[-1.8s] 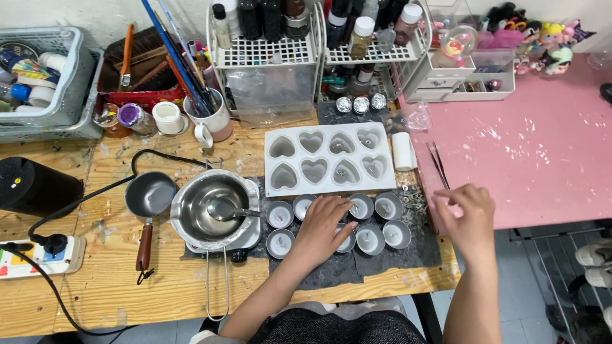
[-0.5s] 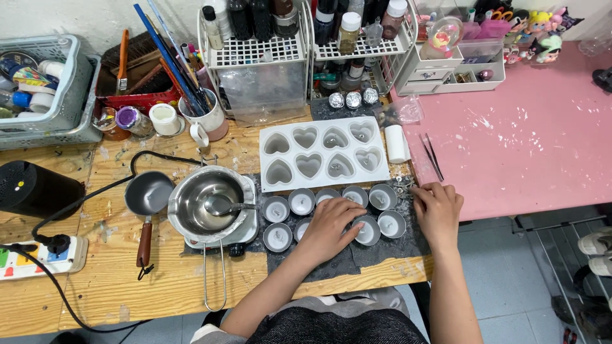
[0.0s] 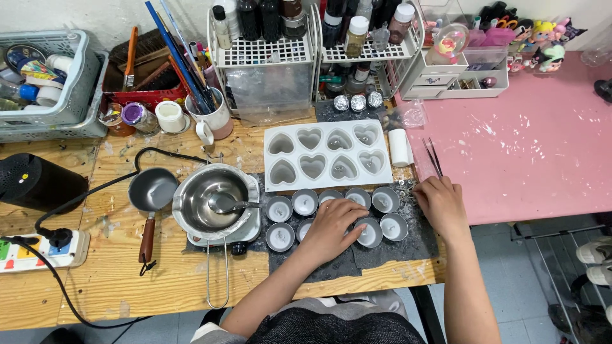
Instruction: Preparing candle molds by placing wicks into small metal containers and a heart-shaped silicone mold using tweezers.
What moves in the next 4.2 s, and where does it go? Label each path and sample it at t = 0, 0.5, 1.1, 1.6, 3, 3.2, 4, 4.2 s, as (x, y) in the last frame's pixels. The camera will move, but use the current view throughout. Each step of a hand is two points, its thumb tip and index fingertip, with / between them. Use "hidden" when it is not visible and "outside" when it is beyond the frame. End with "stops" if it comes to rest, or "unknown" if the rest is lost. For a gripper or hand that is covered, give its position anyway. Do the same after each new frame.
short white wick with metal base: hidden (406, 194) (367, 213) (368, 218) (335, 255) (340, 245) (345, 232) (345, 228)
left hand: (364, 230)/(366, 213) (364, 225)/(365, 205) (362, 221)/(362, 208) (363, 227)/(363, 215) (329, 260)/(331, 251) (334, 248)/(334, 239) (341, 236)/(341, 224) (342, 234)/(341, 220)
right hand: (416, 196)/(418, 191) (414, 193)/(412, 190) (377, 214)/(376, 210) (378, 222)/(378, 216) (345, 261)/(344, 251) (349, 249)/(349, 242) (353, 236)/(354, 228) (354, 233)/(354, 225)

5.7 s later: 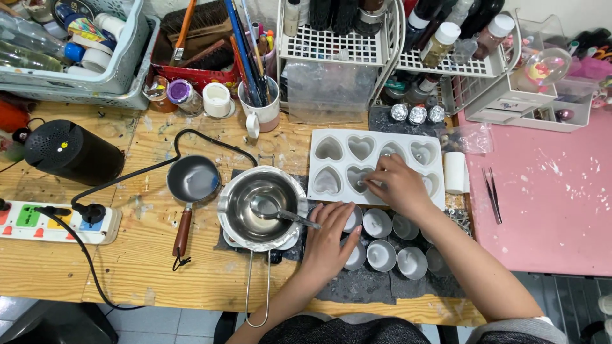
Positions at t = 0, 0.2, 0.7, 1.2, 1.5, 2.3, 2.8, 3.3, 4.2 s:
left hand: (359, 230)/(352, 205) (362, 232)/(352, 203) (364, 231)/(351, 204) (363, 230)/(352, 204) (362, 229)/(351, 203) (370, 242)/(370, 220) (412, 277)/(413, 270) (449, 290)/(450, 278) (458, 241)/(463, 228)
right hand: (369, 186)/(368, 180) (365, 185)/(365, 180) (363, 183)/(363, 178) (362, 181)/(362, 176) (363, 181)/(362, 177) (490, 221)/(492, 213) (470, 255)/(475, 247) (469, 249)/(475, 243) (463, 251)/(474, 244)

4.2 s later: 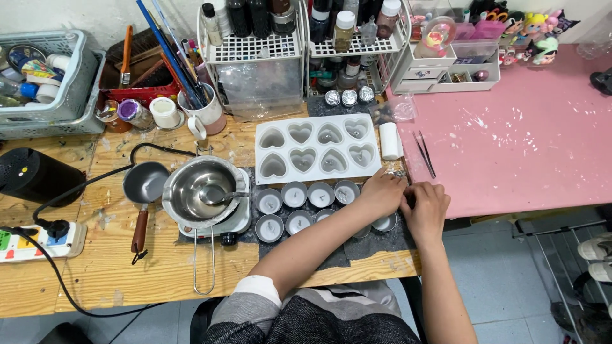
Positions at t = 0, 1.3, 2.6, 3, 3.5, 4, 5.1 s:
short white wick with metal base: hidden hidden (441, 212) (419, 206) (428, 218) (372, 207) (353, 198)
left hand: (400, 194)/(403, 183) (401, 201)/(395, 196) (385, 180)/(394, 179) (406, 190)/(404, 176) (384, 213)/(379, 215) (364, 210)/(357, 207) (344, 201)/(346, 191)
right hand: (401, 200)/(408, 191) (404, 204)/(412, 200) (452, 216)/(457, 215) (426, 214)/(430, 208) (441, 213)/(443, 208) (376, 210)/(380, 194) (365, 203)/(360, 195)

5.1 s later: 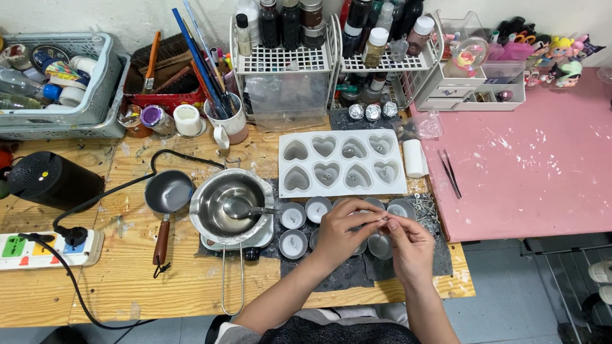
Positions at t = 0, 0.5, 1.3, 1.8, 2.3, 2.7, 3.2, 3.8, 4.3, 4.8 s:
short white wick with metal base: (385, 220) (376, 215) (373, 201) (368, 196) (368, 195) (365, 192) (366, 185) (332, 142) (327, 144) (325, 144)
left hand: (380, 225)/(383, 215) (372, 223)/(376, 211) (369, 209)/(367, 199) (368, 207)/(367, 194) (359, 197)/(366, 192) (358, 197)/(365, 189) (355, 197)/(354, 184) (352, 212)/(339, 193) stops
right hand: (394, 224)/(389, 216) (378, 221)/(382, 212) (381, 207)/(379, 198) (379, 202)/(377, 192) (374, 200)/(372, 189) (370, 197)/(368, 188) (377, 187)/(374, 178) (336, 143)/(337, 138) (331, 146)/(330, 142) (328, 145)/(328, 142)

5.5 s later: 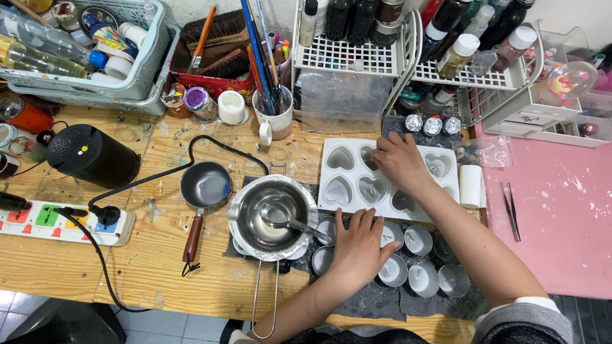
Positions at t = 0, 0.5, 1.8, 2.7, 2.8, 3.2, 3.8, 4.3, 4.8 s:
short white wick with metal base: hidden hidden hidden hidden hidden hidden (484, 272) (493, 277) (443, 303)
left hand: (397, 245)/(378, 219) (398, 245)/(379, 218) (381, 229)/(376, 212) (392, 218)/(370, 190) (391, 216)/(368, 187) (392, 216)/(368, 187) (393, 216)/(369, 187) (397, 218)/(374, 188) (438, 307)/(445, 299)
right hand: (376, 162)/(375, 157) (383, 159)/(383, 154) (520, 303)/(523, 294) (512, 300)/(518, 294) (512, 300)/(517, 294) (506, 300)/(513, 293) (478, 276)/(484, 272) (493, 282)/(496, 279) (438, 306)/(441, 300)

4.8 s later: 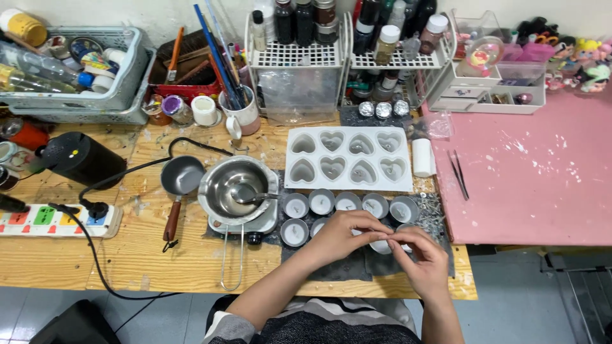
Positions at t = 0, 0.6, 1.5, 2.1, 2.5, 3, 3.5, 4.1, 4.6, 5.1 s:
short white wick with metal base: (390, 237) (370, 230) (367, 219) (366, 212) (365, 208) (358, 199) (351, 194) (314, 143) (302, 137) (301, 138)
left hand: (382, 237)/(390, 231) (362, 236)/(363, 227) (359, 226)/(362, 213) (358, 225)/(361, 210) (358, 222)/(359, 202) (355, 215)/(354, 194) (349, 204)/(353, 189) (344, 205)/(341, 191) (343, 210)/(329, 184) (342, 211)/(328, 185)
right hand: (390, 244)/(391, 237) (379, 235)/(379, 229) (375, 224)/(377, 217) (373, 219)/(375, 211) (375, 213)/(375, 204) (368, 208)/(367, 198) (360, 198)/(359, 185) (320, 145)/(319, 138) (306, 138)/(306, 133) (306, 140)/(305, 134)

